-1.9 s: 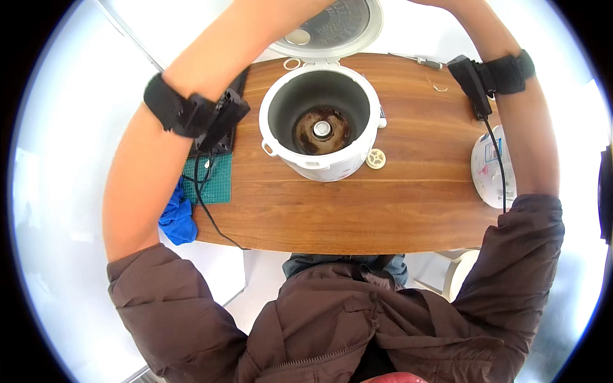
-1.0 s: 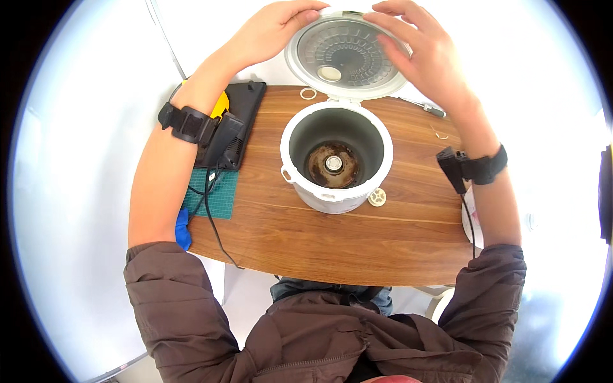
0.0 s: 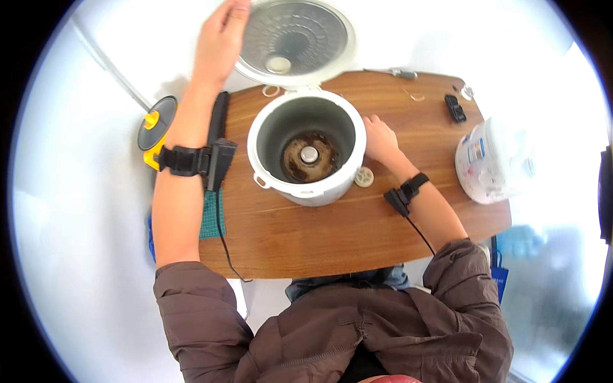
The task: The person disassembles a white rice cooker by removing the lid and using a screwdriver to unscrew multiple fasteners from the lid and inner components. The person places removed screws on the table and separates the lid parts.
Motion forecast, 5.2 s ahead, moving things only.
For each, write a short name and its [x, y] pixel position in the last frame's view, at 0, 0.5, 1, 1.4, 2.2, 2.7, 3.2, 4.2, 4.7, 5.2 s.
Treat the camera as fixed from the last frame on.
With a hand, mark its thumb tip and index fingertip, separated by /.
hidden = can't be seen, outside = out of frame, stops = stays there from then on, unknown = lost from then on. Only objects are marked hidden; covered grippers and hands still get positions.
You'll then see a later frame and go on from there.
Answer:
stars-and-stripes handled screwdriver: hidden [392, 71] [351, 51] [333, 36] [303, 1] outside outside outside outside [339, 54]
left hand: outside outside outside outside/[262, 6] outside/[256, 10] outside/[256, 10] outside/[256, 12] [261, 15]/[262, 1] [254, 23]/[249, 9] [254, 20]/[248, 9]
right hand: [352, 133]/[364, 127] [401, 95]/[406, 66] [364, 76]/[356, 45] [348, 62]/[329, 31] [321, 8]/outside outside outside outside outside [375, 65]/[350, 32]

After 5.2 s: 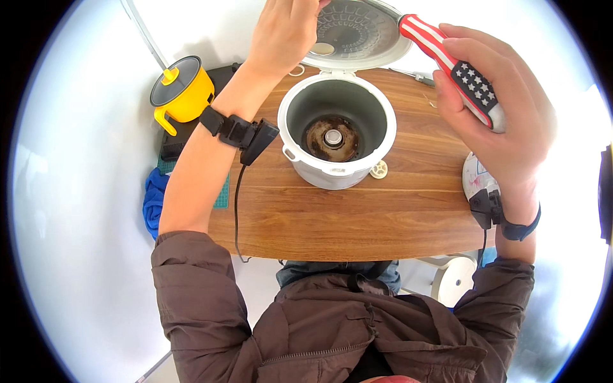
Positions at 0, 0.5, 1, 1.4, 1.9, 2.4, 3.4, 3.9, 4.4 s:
stars-and-stripes handled screwdriver: [441, 56] [371, 48] outside [478, 68] [465, 96] [404, 140] stops
white plastic outer lid cover: hidden hidden hidden hidden hidden hidden [401, 48] [368, 34] [355, 25]
round metal inner lid with white rim: [351, 30] [347, 29] [351, 30] [359, 38] [354, 36] [349, 34] [353, 38] [362, 64] [346, 105]
left hand: [321, 2]/outside [322, 4]/outside [327, 6]/outside [333, 21]/[335, 14] [316, 8]/[320, 2] [321, 4]/outside [324, 18]/[328, 8] [325, 69]/[333, 59] [318, 145]/[321, 144]
right hand: [448, 72]/[446, 41] [386, 86]/[376, 66] [472, 48]/[471, 14] [512, 144]/[507, 98] [481, 113]/[473, 98] [407, 151]/[412, 138] outside outside outside

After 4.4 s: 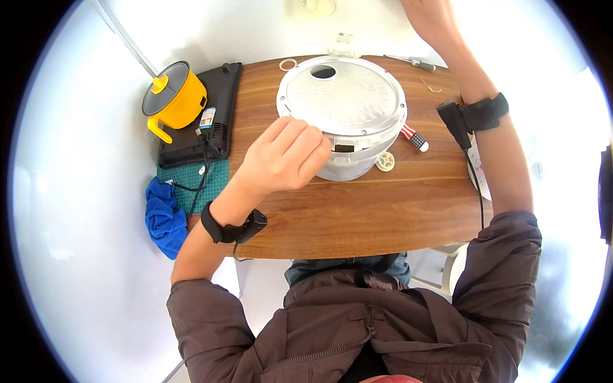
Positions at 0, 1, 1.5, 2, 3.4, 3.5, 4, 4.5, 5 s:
white plastic outer lid cover: [345, 14] [411, 36] [411, 44] [451, 45] [479, 54] [476, 55] [453, 48] [451, 46] [433, 44]
small cream plastic steam valve: [385, 162] [385, 162] [385, 162] hidden [437, 189] [384, 109] [319, 76] [319, 82] [318, 82]
left hand: [316, 143]/[319, 142] [310, 154]/[328, 136] [300, 142]/[309, 125] [278, 104]/[279, 97] [420, 197]/[428, 180] [375, 131]/[378, 109] [318, 88]/[314, 83] [315, 89]/[314, 59] [314, 89]/[311, 59]
right hand: outside [467, 35]/[474, 23] [478, 68]/[488, 52] [479, 75]/[483, 71] [499, 93]/[501, 85] [498, 92]/[499, 85] [484, 79]/[486, 73] [481, 79]/[485, 73] [476, 73]/[477, 65]

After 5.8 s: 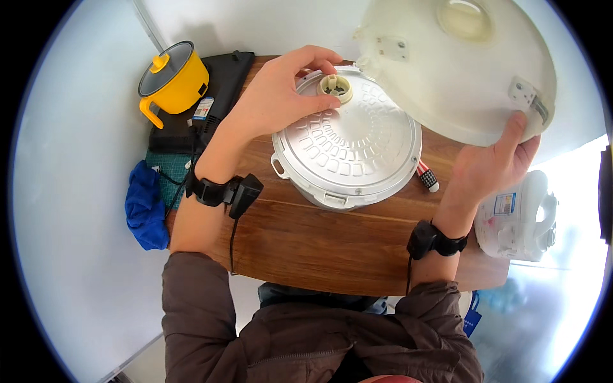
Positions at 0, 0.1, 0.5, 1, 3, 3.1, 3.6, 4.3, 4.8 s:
white plastic outer lid cover: [458, 65] [455, 65] [443, 56] [452, 44] [348, 93] [343, 94] [310, 116] [340, 114] [357, 106]
left hand: [332, 104]/[340, 64] [332, 103]/[341, 58] [328, 78]/[331, 52] [332, 96]/[340, 56] [244, 87]/[272, 87] [240, 87]/[267, 89] [213, 97]/[243, 95] [297, 79]/[312, 60] [307, 59]/[319, 61]
right hand: [523, 114]/[525, 103] [523, 115]/[526, 105] [514, 93]/[518, 83] [521, 83]/[528, 72] [431, 119]/[420, 101] [426, 121]/[417, 103] [378, 162]/[386, 119] [366, 174]/[359, 158] [388, 170]/[395, 148]

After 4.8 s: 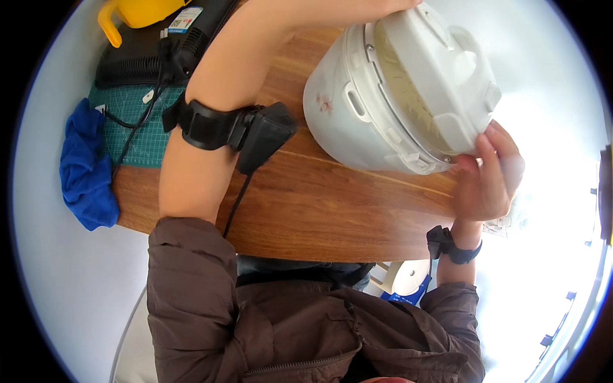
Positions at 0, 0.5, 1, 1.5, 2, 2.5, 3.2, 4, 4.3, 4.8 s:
white plastic outer lid cover: [447, 72] [439, 72] [437, 75] [441, 80] [438, 74] [439, 71] [431, 77] [445, 81] [438, 87] [433, 88]
left hand: outside/[404, 1] outside/[399, 5] outside outside outside outside [399, 2]/outside [366, 88]/outside [327, 105]/[399, 0] [319, 110]/[401, 3]
right hand: [449, 149]/[470, 131] [441, 151]/[459, 131] [433, 159]/[450, 144] [432, 162]/[450, 143] [445, 176]/[474, 111] [446, 166]/[467, 113] [453, 171]/[463, 118] [447, 193]/[496, 101] [437, 196]/[493, 98] [422, 192]/[480, 101]

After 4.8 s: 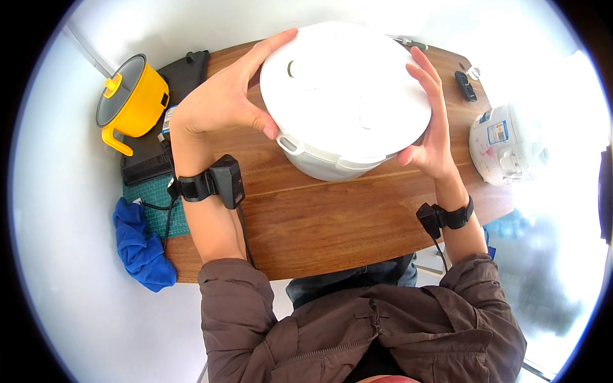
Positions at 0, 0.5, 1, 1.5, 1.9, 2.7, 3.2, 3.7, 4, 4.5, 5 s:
stars-and-stripes handled screwdriver: hidden hidden hidden hidden [417, 122] [417, 122] [452, 88] outside outside outside outside
white plastic outer lid cover: [345, 91] [348, 82] [388, 28] [440, 39] [432, 77] [417, 73] stops
round metal inner lid with white rim: [301, 122] [301, 122] [301, 122] [301, 122] [354, 91] [354, 92] [351, 89] [348, 88] stops
left hand: [272, 155]/[296, 34] [284, 130]/[297, 14] [271, 25]/outside [318, 13]/outside [314, 47]/[300, 29] [294, 59]/[311, 32] [299, 62]/[302, 23] [293, 42]/[312, 33] stops
right hand: [392, 177]/[409, 66] [414, 167]/[422, 53] [492, 78]/[441, 31] [466, 60]/[472, 44] [462, 107]/[456, 87] [430, 122]/[429, 105] [474, 87]/[470, 78] outside outside outside outside

